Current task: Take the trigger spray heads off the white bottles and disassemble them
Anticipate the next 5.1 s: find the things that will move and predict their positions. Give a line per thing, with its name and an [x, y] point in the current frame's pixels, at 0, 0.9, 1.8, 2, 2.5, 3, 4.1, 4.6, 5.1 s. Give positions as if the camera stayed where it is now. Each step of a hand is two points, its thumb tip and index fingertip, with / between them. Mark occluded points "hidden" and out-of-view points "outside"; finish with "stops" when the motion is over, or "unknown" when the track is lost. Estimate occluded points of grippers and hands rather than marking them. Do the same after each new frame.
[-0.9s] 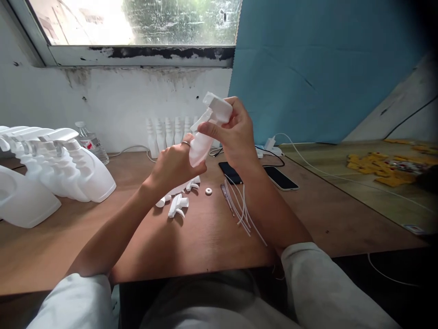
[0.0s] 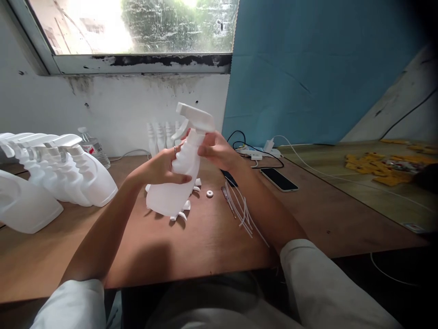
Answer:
white plastic bottle: [174, 183] [135, 159] [136, 149] [136, 147] stops
white trigger spray head: [194, 119] [388, 57] [371, 45] [363, 49] [353, 49] [267, 77] [195, 218] [188, 220] [190, 221]
thin white dip tube: hidden [275, 112] [270, 125] [268, 126] [268, 127] [251, 151] [255, 213] hidden hidden
small clear-handled screwdriver: [229, 203] [229, 203] [229, 203] [229, 203] [229, 203] [229, 203] [229, 203] [222, 182] [226, 210]
left hand: [190, 179]/[193, 157] [139, 149]/[126, 145] [144, 162]/[132, 159] [144, 160]/[135, 159] [146, 162]/[141, 163] [142, 166]/[143, 163] [194, 205]/[202, 219] [193, 203]/[194, 217] [195, 204]/[192, 222]
right hand: [196, 150]/[186, 135] [392, 57]/[368, 37] [374, 44]/[351, 56] [366, 49]/[342, 52] [355, 54]/[335, 59] [266, 88]/[257, 96] [224, 179]/[227, 179] [220, 189]/[223, 189] [212, 214]/[212, 216]

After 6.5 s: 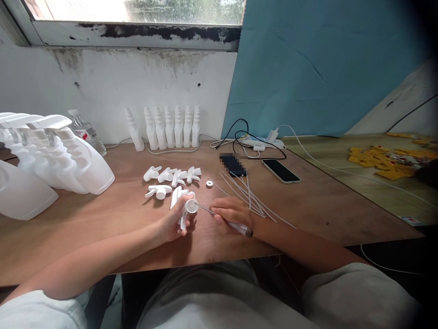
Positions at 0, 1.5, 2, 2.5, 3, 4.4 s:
white trigger spray head: [189, 210] [188, 207] [187, 203] [185, 199] [188, 204] [193, 209]
small clear-handled screwdriver: [231, 223] [214, 188] [219, 191] [207, 187] [204, 188] [230, 167]
small white ring gasket: hidden hidden hidden [186, 187] [186, 190] [221, 169]
left hand: [194, 194]/[188, 215] [192, 193]/[191, 210] [187, 188]/[190, 207] [183, 185]/[188, 203] [188, 188]/[193, 194] [200, 198]/[196, 207]
right hand: [214, 212]/[213, 215] [214, 182]/[215, 189] [213, 188]/[207, 189] [211, 182]/[206, 185] [208, 184]/[203, 187] [231, 162]/[230, 166]

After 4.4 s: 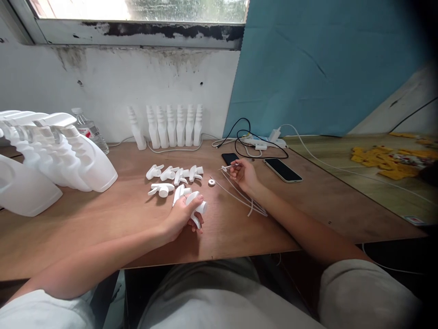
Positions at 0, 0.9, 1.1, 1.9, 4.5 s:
white trigger spray head: [196, 207] [197, 206] [198, 206] [142, 164] [144, 182]
small clear-handled screwdriver: [233, 165] [225, 171] [225, 171] [230, 169] [231, 192]
small white ring gasket: [224, 168] [214, 181] stops
white plastic bottle: [97, 166] [97, 166] [97, 166] [97, 166] [107, 159]
white trigger spray head: [60, 120] [60, 120] [60, 120] [60, 120] [136, 88]
left hand: [203, 196]/[199, 205] [204, 196]/[199, 206] [204, 195]/[199, 205] [149, 163]/[143, 169] [128, 178]/[110, 149]
right hand: [234, 161]/[232, 165] [219, 171]/[219, 177] [218, 170]/[219, 176] [224, 167]/[228, 176] [198, 159]/[189, 142]

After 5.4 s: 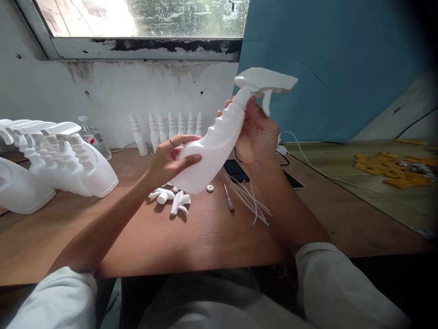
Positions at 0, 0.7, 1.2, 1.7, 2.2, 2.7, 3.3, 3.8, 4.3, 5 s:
small clear-handled screwdriver: [229, 199] [229, 199] [229, 199] [229, 199] [229, 199] [229, 199] [229, 199] [229, 199] [230, 200] [223, 191]
white plastic bottle: [209, 154] [167, 147] [125, 139] [139, 144] [191, 142] [196, 143] stops
white trigger spray head: [261, 82] hidden hidden [417, 51] outside [322, 76] [190, 188] [183, 198] [184, 204] [183, 203]
thin white dip tube: hidden hidden hidden [286, 125] [289, 131] [251, 160] [243, 204] [248, 197] hidden hidden
left hand: [200, 159]/[201, 141] [160, 141]/[167, 139] [136, 150]/[122, 145] [144, 155]/[136, 154] [197, 156]/[190, 155] [201, 158]/[191, 148] [197, 189]/[197, 191] [188, 196]/[189, 203] [187, 193]/[189, 203] [185, 190]/[186, 205]

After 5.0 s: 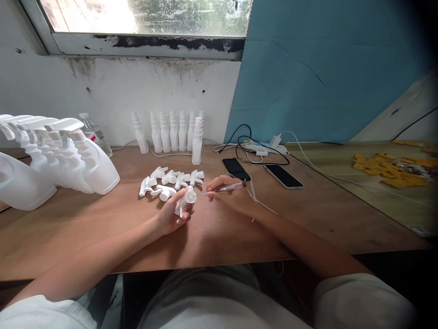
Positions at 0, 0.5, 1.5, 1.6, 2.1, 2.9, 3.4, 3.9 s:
small clear-handled screwdriver: [226, 188] [222, 220] [229, 208] [228, 200] [229, 196] [221, 187] [215, 191] [237, 171]
white trigger spray head: [186, 200] [190, 204] [188, 205] [189, 205] [191, 210] stops
small white ring gasket: hidden hidden hidden hidden hidden hidden [197, 202] [218, 177]
left hand: [188, 188]/[188, 202] [191, 191]/[194, 205] [189, 191]/[189, 207] [190, 191]/[189, 208] [195, 195]/[193, 214] stops
right hand: [208, 194]/[211, 192] [203, 206]/[213, 215] [205, 200]/[208, 206] [209, 195]/[216, 203] [208, 197]/[219, 202] [208, 191]/[217, 192] [204, 193]/[210, 196] [225, 170]/[232, 173]

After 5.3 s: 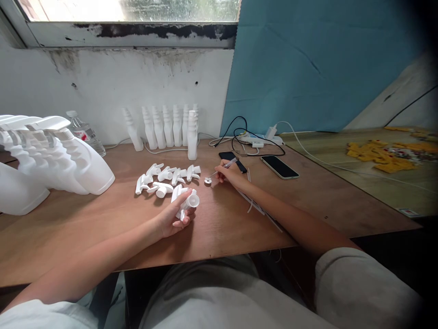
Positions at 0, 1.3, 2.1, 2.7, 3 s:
small clear-handled screwdriver: [225, 167] [221, 168] [210, 170] [212, 168] [212, 174]
right hand: [215, 169]/[221, 170] [209, 168]/[216, 174] [201, 178]/[205, 173] [207, 177]/[207, 173] [208, 183]/[206, 178]

